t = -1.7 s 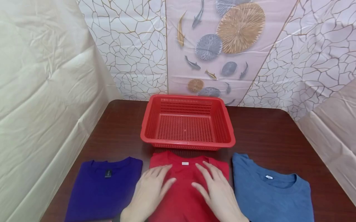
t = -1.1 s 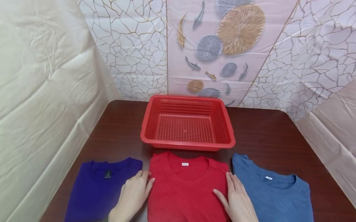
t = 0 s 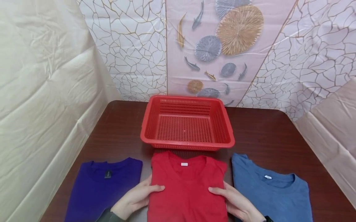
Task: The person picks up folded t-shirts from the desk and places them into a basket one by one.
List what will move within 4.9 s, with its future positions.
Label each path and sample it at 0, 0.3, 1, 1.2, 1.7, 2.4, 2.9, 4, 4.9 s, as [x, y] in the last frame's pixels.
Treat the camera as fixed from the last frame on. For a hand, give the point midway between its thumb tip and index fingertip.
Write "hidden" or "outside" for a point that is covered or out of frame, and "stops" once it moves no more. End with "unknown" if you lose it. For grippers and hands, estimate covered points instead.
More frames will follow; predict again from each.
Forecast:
red folded t-shirt: [187, 191] [187, 194] [194, 167] [197, 150] [196, 122] [190, 127] [184, 132] stops
left hand: [165, 176] [164, 179] [163, 150] [167, 133] [172, 108] [171, 117] [176, 124] [150, 150] [87, 175]
right hand: [213, 182] [216, 184] [227, 157] [228, 141] [221, 116] [212, 119] [204, 131] [165, 170] [137, 184]

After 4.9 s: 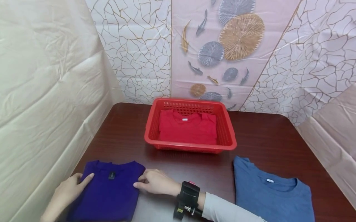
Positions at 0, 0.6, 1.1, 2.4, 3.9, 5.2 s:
purple folded t-shirt: [107, 190] [105, 186] [112, 171] [193, 120] [191, 127] [191, 127]
left hand: [92, 174] [93, 177] [94, 165] [177, 114] [183, 138] [230, 163]
right hand: [140, 183] [135, 176] [145, 160] [216, 115] [203, 138] [272, 176]

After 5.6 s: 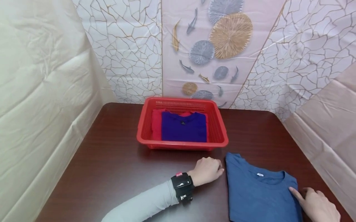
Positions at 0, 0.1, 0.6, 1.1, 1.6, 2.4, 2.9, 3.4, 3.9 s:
blue folded t-shirt: [263, 194] [263, 194] [263, 193] [263, 195] [267, 184] [225, 146] [195, 128] [185, 122] hidden
left hand: [225, 169] [227, 171] [235, 172] [238, 172] [238, 157] [200, 123] [175, 111] [166, 108] unknown
right hand: [298, 191] [298, 191] [289, 189] [286, 190] [290, 178] [248, 136] [219, 119] [208, 115] unknown

